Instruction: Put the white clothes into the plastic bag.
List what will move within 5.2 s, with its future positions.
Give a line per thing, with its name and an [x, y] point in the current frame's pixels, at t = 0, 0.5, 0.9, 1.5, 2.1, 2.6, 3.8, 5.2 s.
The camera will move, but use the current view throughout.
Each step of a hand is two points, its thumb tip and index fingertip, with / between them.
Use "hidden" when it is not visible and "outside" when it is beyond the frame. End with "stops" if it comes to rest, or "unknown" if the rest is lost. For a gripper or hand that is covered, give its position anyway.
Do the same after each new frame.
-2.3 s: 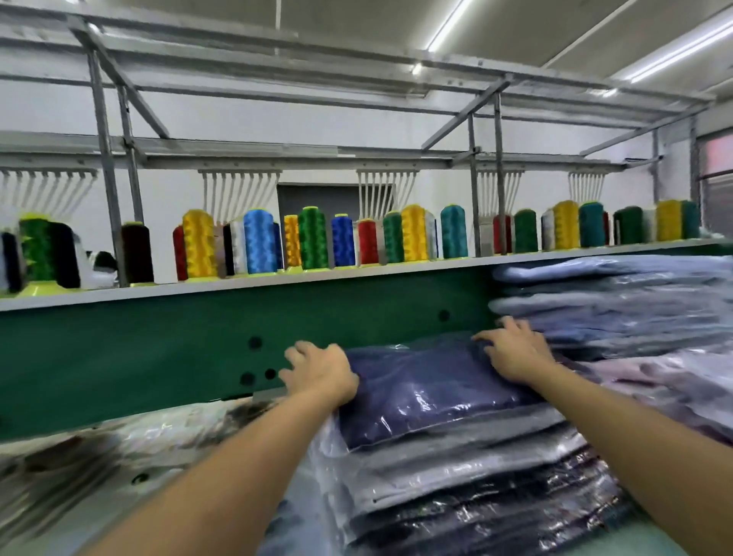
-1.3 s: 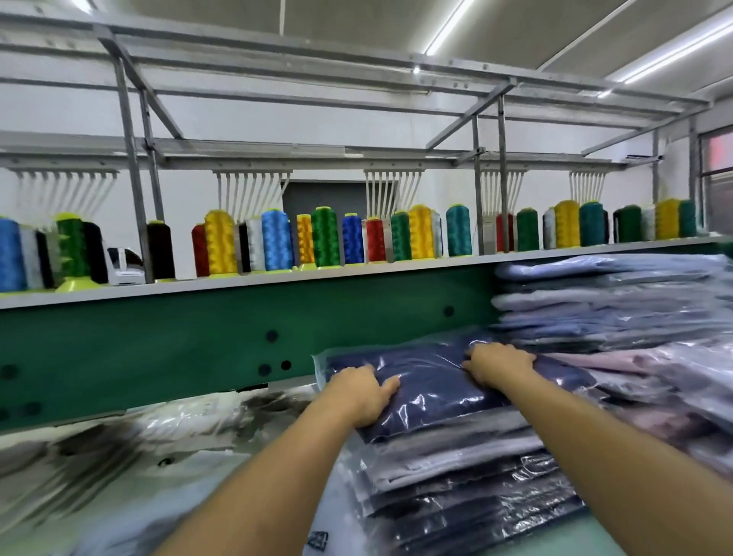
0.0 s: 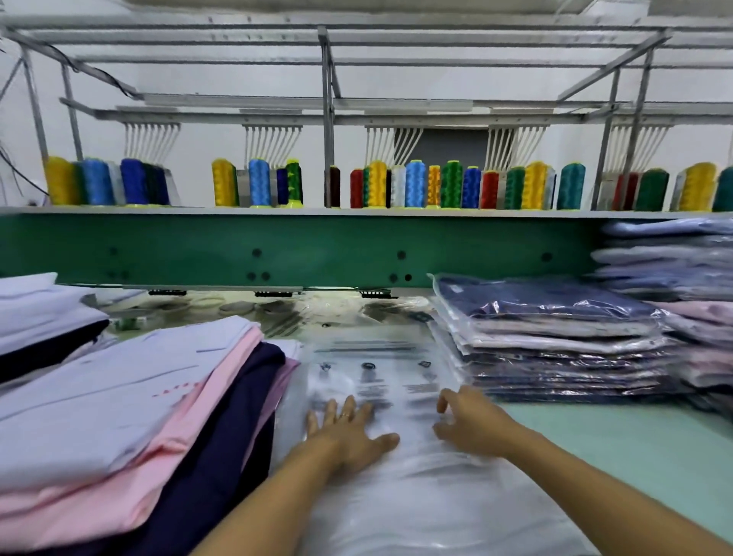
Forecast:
clear plastic zip bag: [376, 395] [390, 391] [389, 391] [378, 385] [383, 390] stops
left hand: [394, 435]/[369, 400] [373, 400]/[362, 408] [383, 402]/[380, 397] [441, 410]/[443, 400] [393, 415]/[387, 414] [321, 420]/[317, 418] [360, 424]/[339, 426] [321, 407]/[339, 386]
right hand: [436, 424]/[441, 410] [455, 398]/[459, 398] [454, 393]/[448, 388] [438, 404]/[425, 398] [448, 395]/[447, 391] [464, 397]/[466, 391] [440, 403]/[452, 408] [449, 398]/[436, 391]

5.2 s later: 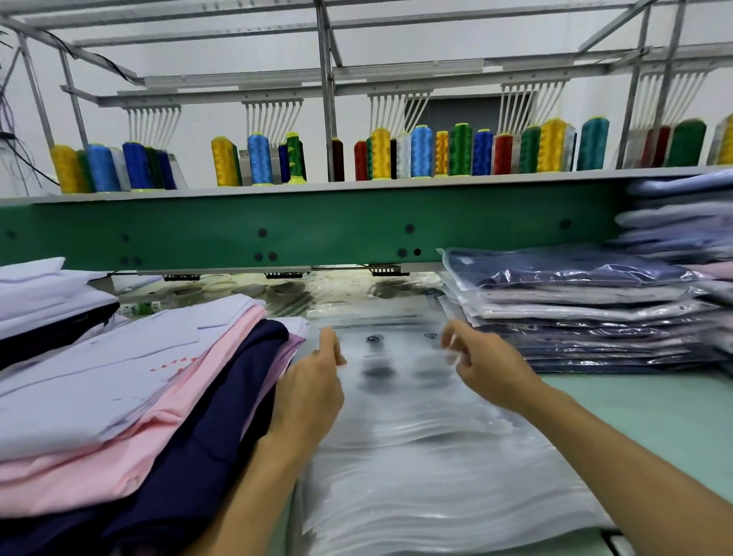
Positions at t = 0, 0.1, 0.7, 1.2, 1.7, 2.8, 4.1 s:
folded white shirt: [120, 371] [120, 371] [120, 371] [161, 375] [197, 356] [271, 326] [455, 347]
clear plastic zip bag: [387, 365] [389, 368] [346, 355] [346, 355] [346, 355] [346, 355] [382, 365]
left hand: [325, 381]/[342, 360] [352, 401]/[365, 379] [323, 353]/[326, 332] [178, 368]/[150, 359] [207, 275]/[202, 300] [243, 278]/[251, 285] [350, 362]/[377, 372]
right hand: [458, 370]/[444, 363] [442, 404]/[441, 400] [375, 348]/[365, 344] [199, 336]/[192, 332] [204, 268]/[189, 283] [220, 245]/[210, 274] [462, 336]/[474, 342]

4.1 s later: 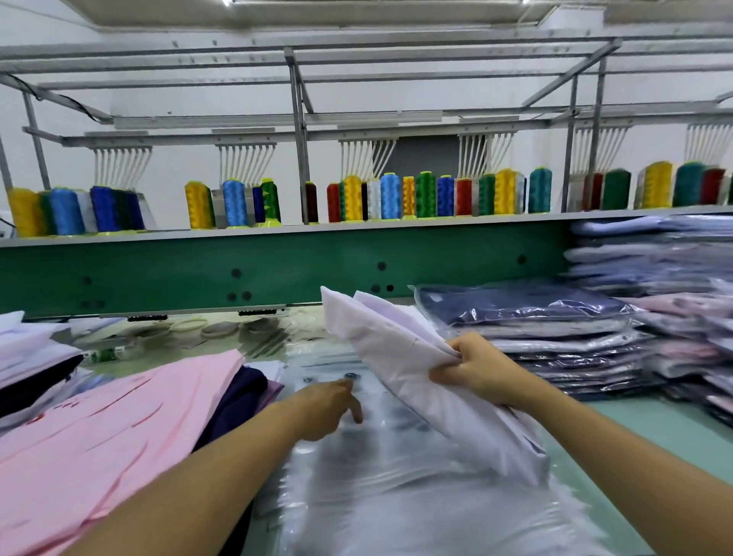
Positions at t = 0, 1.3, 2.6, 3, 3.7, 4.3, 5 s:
folded white shirt: [429, 384] [448, 394] [387, 385] [373, 402] [365, 404] [369, 404] [373, 419]
clear plastic zip bag: [361, 407] [367, 363] [379, 368] [365, 399] [363, 407] [367, 409] [371, 428]
left hand: [330, 407]/[357, 415] [351, 345]/[380, 334] [347, 401]/[367, 337] [307, 431]/[336, 365] [311, 460]/[305, 446] [298, 442]/[308, 439] [285, 514]/[292, 501]
right hand: [436, 378]/[447, 384] [458, 381]/[459, 379] unknown

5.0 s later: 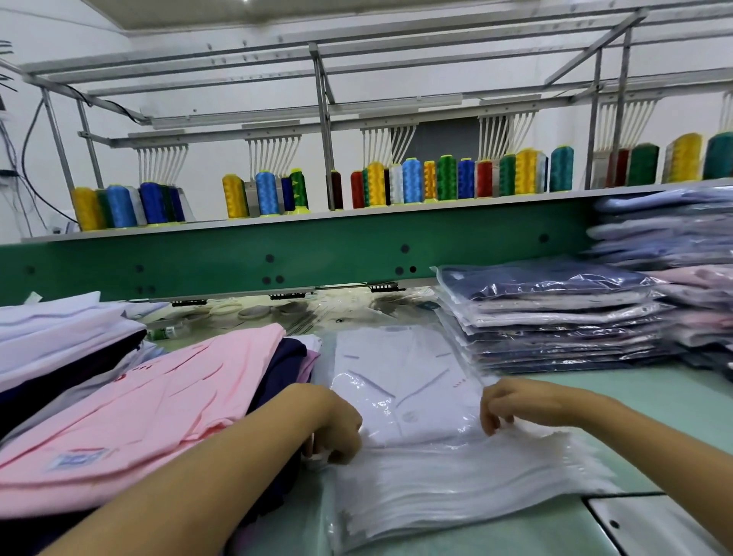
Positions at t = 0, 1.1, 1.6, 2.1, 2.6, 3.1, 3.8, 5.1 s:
folded white shirt: [401, 385] [404, 403] [407, 404] [406, 399] [395, 385] [395, 389] [394, 389] [391, 378]
clear plastic zip bag: [401, 387] [404, 406] [408, 408] [406, 403] [395, 389] [395, 394] [395, 393] [391, 381]
left hand: [330, 453]/[334, 446] [386, 337]/[383, 329] [381, 344]/[355, 336] [385, 365]/[378, 338] [379, 403]/[369, 394] [353, 403]/[329, 391] [349, 406]/[358, 390] [332, 386]/[325, 381]
right hand: [492, 417]/[491, 436] [391, 341]/[388, 328] [410, 344]/[425, 331] [411, 354]/[405, 334] [392, 402]/[399, 382] [444, 399]/[455, 397] [414, 409]/[404, 388] [431, 406]/[434, 407]

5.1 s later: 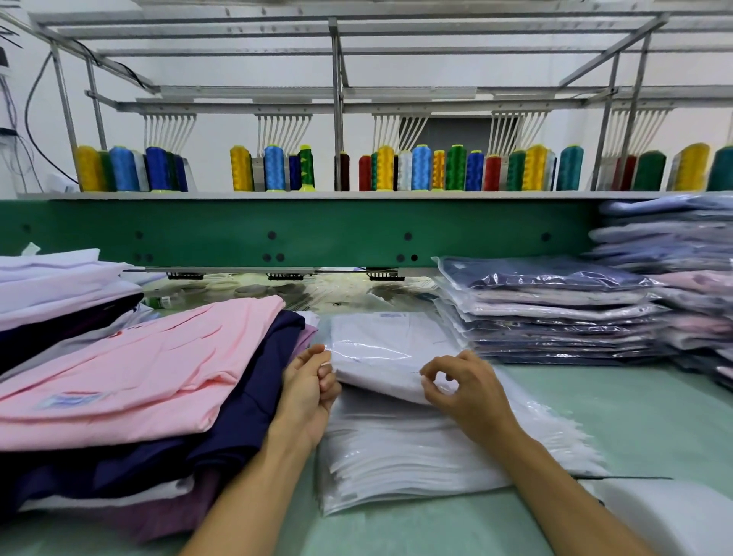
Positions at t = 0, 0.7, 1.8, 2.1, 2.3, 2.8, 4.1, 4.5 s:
folded white shirt: [389, 353] [393, 349] [407, 338] [393, 307] [396, 258] [407, 206] [528, 262] [528, 261]
clear plastic zip bag: [389, 355] [395, 352] [400, 338] [388, 302] [394, 256] [400, 207] [527, 264] [525, 262]
left hand: [330, 357]/[323, 351] [319, 353]/[313, 346] [394, 345]/[359, 340] [366, 287]/[349, 264] [364, 242]/[369, 225] [358, 165]/[359, 150] [466, 255]/[456, 253] [511, 259]/[483, 251]
right hand: [427, 383]/[430, 384] [485, 362]/[487, 365] [467, 366]/[476, 372] [459, 330]/[455, 331] [445, 309]/[442, 315] [458, 262]/[474, 260] [580, 250]/[575, 246] [543, 257]/[551, 253]

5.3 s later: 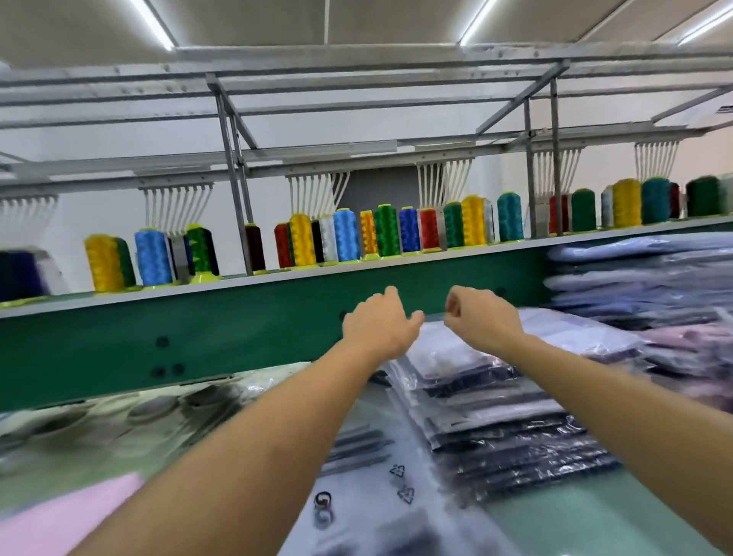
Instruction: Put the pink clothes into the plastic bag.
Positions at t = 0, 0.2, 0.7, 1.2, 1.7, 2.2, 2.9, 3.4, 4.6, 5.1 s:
clear plastic zip bag: [361, 504] [361, 504] [361, 504] [361, 504] [342, 500] [326, 505] [347, 498] [349, 497] [337, 504] [339, 509]
left hand: [419, 310]/[394, 300] [404, 309]/[388, 301] [360, 503]/[351, 517] outside/[324, 546] outside/[346, 550] outside outside outside outside/[268, 519] outside
right hand: [449, 313]/[450, 313] [411, 323]/[413, 327] [377, 512]/[373, 528] outside/[427, 527] [436, 526]/[430, 518] [404, 533]/[402, 531] [454, 515]/[466, 510] [470, 517]/[477, 511] outside/[369, 494] outside

